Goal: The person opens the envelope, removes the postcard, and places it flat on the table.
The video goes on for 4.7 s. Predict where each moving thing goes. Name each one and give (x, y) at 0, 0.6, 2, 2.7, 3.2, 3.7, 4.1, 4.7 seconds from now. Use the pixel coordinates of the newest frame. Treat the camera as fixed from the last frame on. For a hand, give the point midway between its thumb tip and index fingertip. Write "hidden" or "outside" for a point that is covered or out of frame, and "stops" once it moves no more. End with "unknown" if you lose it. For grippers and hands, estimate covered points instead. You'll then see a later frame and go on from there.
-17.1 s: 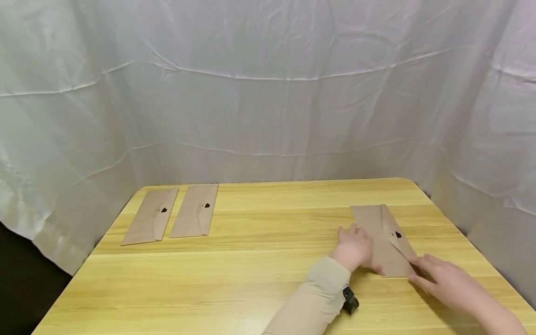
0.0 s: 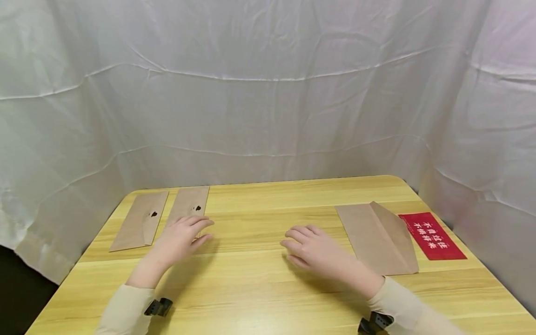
brown paper envelope: (187, 212) (187, 212) (193, 214) (204, 217) (212, 218) (221, 222) (231, 229) (242, 232)
left hand: (214, 230) (191, 225) (190, 241) (201, 244) (207, 244) (212, 244) (218, 248) (230, 247)
right hand: (286, 251) (259, 256) (235, 244) unknown

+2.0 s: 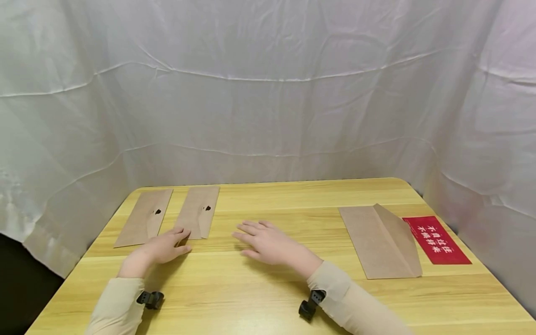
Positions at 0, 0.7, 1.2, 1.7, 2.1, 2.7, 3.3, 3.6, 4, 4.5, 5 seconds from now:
brown paper envelope: (197, 212) (208, 215) (215, 217) (225, 221) (234, 228) (245, 231) (257, 237) (263, 239) (268, 241) stops
left hand: (193, 239) (204, 243) (210, 243) (215, 242) (221, 246) (233, 246) (246, 249) unknown

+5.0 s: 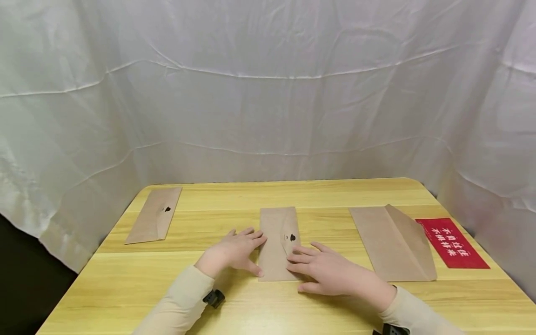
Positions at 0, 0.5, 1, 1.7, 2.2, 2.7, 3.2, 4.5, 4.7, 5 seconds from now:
right hand: (292, 277) (285, 267) (295, 256) (309, 249) (305, 244) (303, 239) unknown

